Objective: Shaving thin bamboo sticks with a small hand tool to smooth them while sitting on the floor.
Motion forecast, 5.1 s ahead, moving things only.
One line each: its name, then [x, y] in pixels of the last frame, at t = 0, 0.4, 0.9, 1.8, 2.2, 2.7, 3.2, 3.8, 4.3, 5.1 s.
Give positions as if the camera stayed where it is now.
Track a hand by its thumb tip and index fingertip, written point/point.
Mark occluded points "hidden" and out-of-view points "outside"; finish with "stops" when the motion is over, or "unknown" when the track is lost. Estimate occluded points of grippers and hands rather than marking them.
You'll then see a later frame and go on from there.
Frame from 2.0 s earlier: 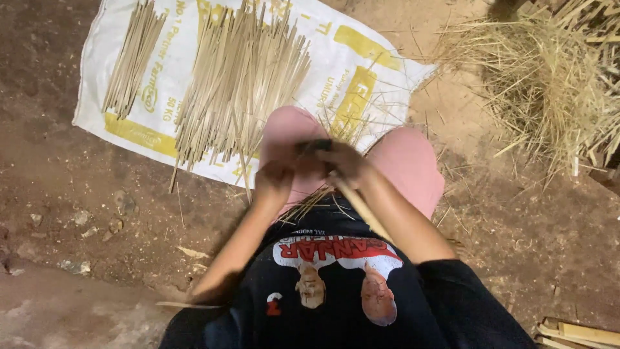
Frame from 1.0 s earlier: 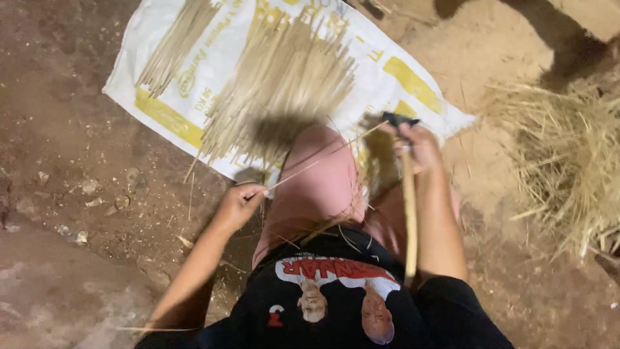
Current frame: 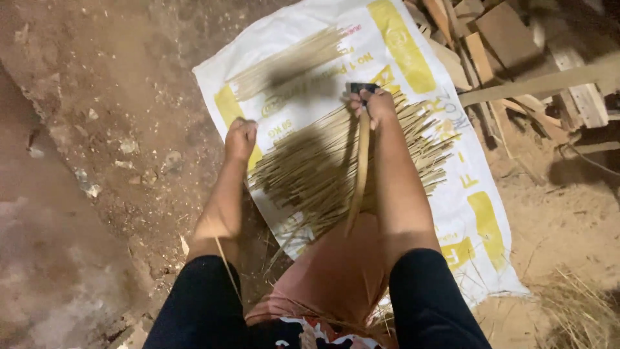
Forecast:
black-bladed knife with long wooden handle: [363, 150] [405, 192] [434, 282] [429, 322] [431, 345] outside outside outside outside outside
thin bamboo stick: [295, 105] [285, 73] hidden hidden hidden hidden hidden hidden hidden hidden
thin bamboo stick: hidden hidden hidden hidden hidden [337, 143] [435, 300] [446, 291] [453, 291] [438, 293]
left hand: [255, 128]/[257, 127] [258, 103]/[250, 95] [344, 65]/[342, 51] [332, 157]/[328, 150] [336, 144]/[325, 143] [329, 161]/[322, 158] [401, 296]/[398, 287] [389, 283]/[396, 276] [391, 287]/[386, 278] [394, 293]/[385, 294]
right hand: [364, 91]/[362, 92] [399, 131]/[395, 130] [436, 231]/[426, 228] [440, 283]/[433, 289] [448, 299]/[451, 319] [446, 316]/[441, 308] [507, 333]/[498, 345] [522, 335]/[520, 343] [553, 324]/[547, 339] [478, 307]/[476, 320]

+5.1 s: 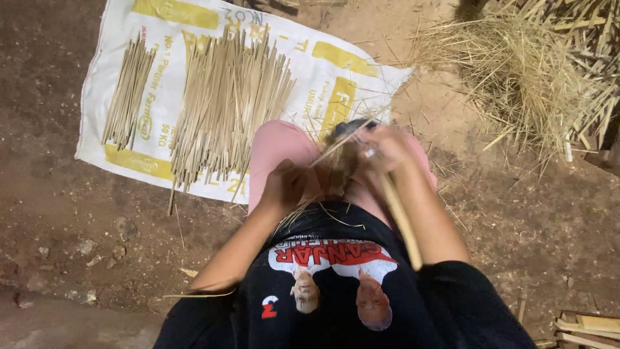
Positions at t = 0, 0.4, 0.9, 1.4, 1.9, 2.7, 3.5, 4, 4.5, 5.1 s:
black-bladed knife with long wooden handle: [387, 189] [359, 206] [389, 189] [454, 157] [416, 176] [412, 176] [436, 175] [440, 163] [440, 173] [452, 171]
thin bamboo stick: [334, 147] [320, 159] [343, 150] [360, 138] [355, 145] [351, 143] [366, 151] [362, 150] [357, 156] [357, 154]
left hand: [305, 173]/[303, 181] [323, 168]/[322, 170] [327, 172]/[319, 181] [315, 180]/[317, 177] [315, 179]/[317, 176] [310, 181]/[315, 177] [318, 176]/[321, 181] [320, 181]/[325, 180] [318, 184]/[322, 196] [315, 189]/[314, 198]
right hand: [353, 129]/[365, 140] [330, 168]/[338, 176] [374, 127]/[381, 134] [438, 78]/[446, 87] [396, 109]/[403, 120] [386, 109]/[396, 125] [429, 111]/[434, 120] [430, 92]/[438, 101] [428, 104]/[432, 110] [449, 107]/[450, 110]

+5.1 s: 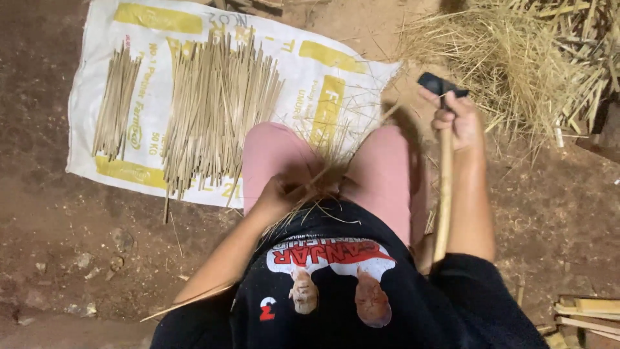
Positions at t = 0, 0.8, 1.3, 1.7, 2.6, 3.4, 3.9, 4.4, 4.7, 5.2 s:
black-bladed knife with long wooden handle: [447, 163] [367, 208] [361, 212] [405, 192] [412, 190] [361, 212] [397, 197] [364, 203] [415, 186] [382, 196]
thin bamboo stick: [349, 152] [322, 168] [323, 172] [349, 156] [352, 149] [325, 168] [339, 161] [324, 169] [335, 162] [325, 146]
left hand: [309, 190]/[309, 199] [321, 178]/[319, 176] [319, 179]/[319, 177] [334, 172]/[321, 187] [313, 180]/[305, 181] [319, 178]/[314, 179] [304, 183]/[299, 174] [332, 172]/[327, 175] [311, 169]/[312, 168] [283, 146]/[285, 149]
right hand: [438, 98]/[440, 101] [336, 157]/[345, 157] [333, 166]/[337, 174] [391, 124]/[404, 141] [389, 129]/[398, 138] [329, 158]/[338, 166] [373, 142]/[376, 146] [341, 154]/[349, 164] [404, 126]/[403, 129] [367, 140]/[359, 147]

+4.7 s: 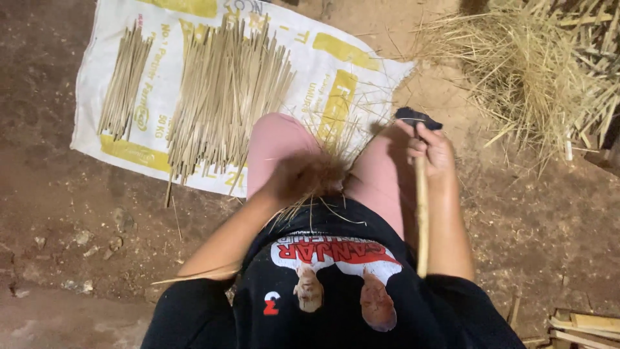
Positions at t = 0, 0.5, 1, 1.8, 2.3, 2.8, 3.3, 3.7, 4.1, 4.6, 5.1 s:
black-bladed knife with long wooden handle: [421, 186] [387, 193] [409, 188] [415, 181] [421, 179] [419, 182] [397, 190] [420, 178] [416, 176] [419, 175] [407, 185]
thin bamboo stick: [344, 155] [334, 138] [359, 129] [369, 135] [359, 139] [357, 143] [346, 150] [359, 142] [357, 143] [359, 144] [354, 152]
left hand: [319, 160]/[320, 159] [291, 134]/[293, 137] [249, 120]/[256, 113] [318, 169]/[317, 170] [320, 172]/[318, 177] [318, 173]/[316, 183] [319, 172]/[321, 177] [318, 177]/[319, 187] [317, 179]/[324, 180] [316, 182]/[328, 174] [315, 183]/[327, 175]
right hand: [416, 125]/[415, 128] [377, 135]/[368, 142] [402, 134]/[408, 138] [411, 116]/[413, 124] [402, 115]/[409, 119] [401, 119]/[408, 126] [383, 131]/[388, 131] [402, 116]/[411, 119] [400, 111]/[412, 120] [400, 112]/[409, 117] [387, 121]/[398, 135]

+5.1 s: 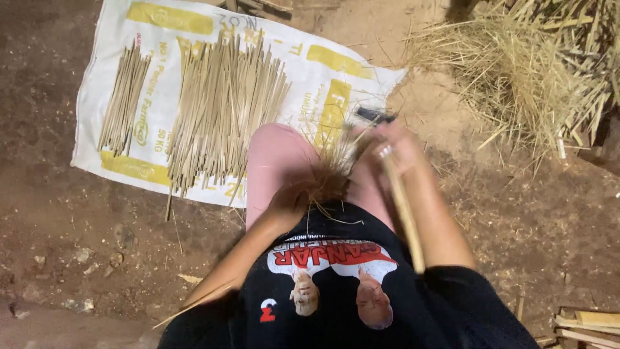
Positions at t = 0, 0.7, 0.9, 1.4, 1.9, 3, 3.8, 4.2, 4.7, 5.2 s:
black-bladed knife with long wooden handle: [396, 186] [378, 202] [385, 191] [395, 181] [390, 186] [384, 192] [370, 197] [387, 194] [422, 175] [399, 190]
thin bamboo stick: [343, 157] [326, 167] [334, 156] [332, 157] [333, 156] [323, 162] [310, 173] [332, 165] [353, 147] [338, 156]
left hand: [307, 190]/[319, 182] [301, 191]/[310, 190] [309, 185]/[309, 191] [318, 176]/[312, 188] [324, 172]/[317, 173] [310, 171]/[303, 179] [316, 160]/[338, 164] [315, 184]/[316, 185] [302, 190]/[302, 203] [301, 187]/[296, 202]
right hand: [371, 125]/[383, 138] [344, 152]/[354, 170] [358, 140]/[361, 145] [375, 127]/[382, 134] [365, 131]/[380, 138] [357, 142]/[370, 148] [356, 134]/[354, 145] [369, 142]/[370, 142] [403, 112]/[410, 118] [368, 131]/[388, 139]

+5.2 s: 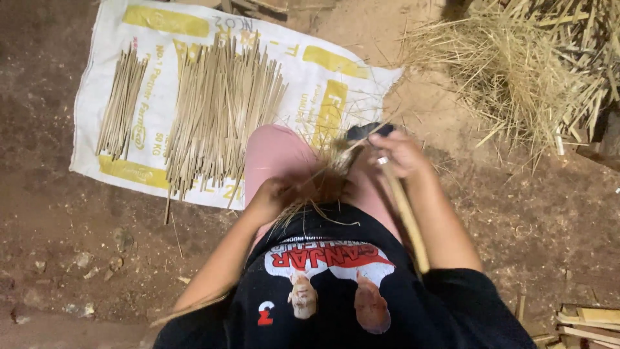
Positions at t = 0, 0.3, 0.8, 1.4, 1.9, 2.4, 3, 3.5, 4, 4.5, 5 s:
black-bladed knife with long wooden handle: [397, 191] [400, 191] [418, 190] [423, 181] [373, 204] [356, 209] [350, 205] [392, 185] [389, 189] [374, 159] [303, 151]
thin bamboo stick: [337, 157] [334, 164] [353, 155] [351, 149] [319, 163] [314, 170] [312, 167] [320, 159] [318, 163] [301, 151] [226, 155]
left hand: [300, 188]/[294, 202] [298, 183]/[298, 192] [295, 196]/[298, 197] [293, 189]/[297, 186] [304, 177]/[300, 182] [306, 179]/[312, 177] [304, 183]/[307, 181] [299, 176]/[298, 178] [287, 187]/[285, 190] [276, 185]/[273, 193] [214, 186]/[212, 182]
right hand: [367, 132]/[386, 141] [376, 125]/[376, 136] [401, 123]/[407, 131] [409, 116]/[416, 122] [338, 150]/[346, 153] [333, 155]/[339, 169] [334, 153]/[345, 157] [368, 130]/[371, 136] [360, 135]/[367, 140] [344, 107]/[344, 107] [256, 105]/[263, 105]

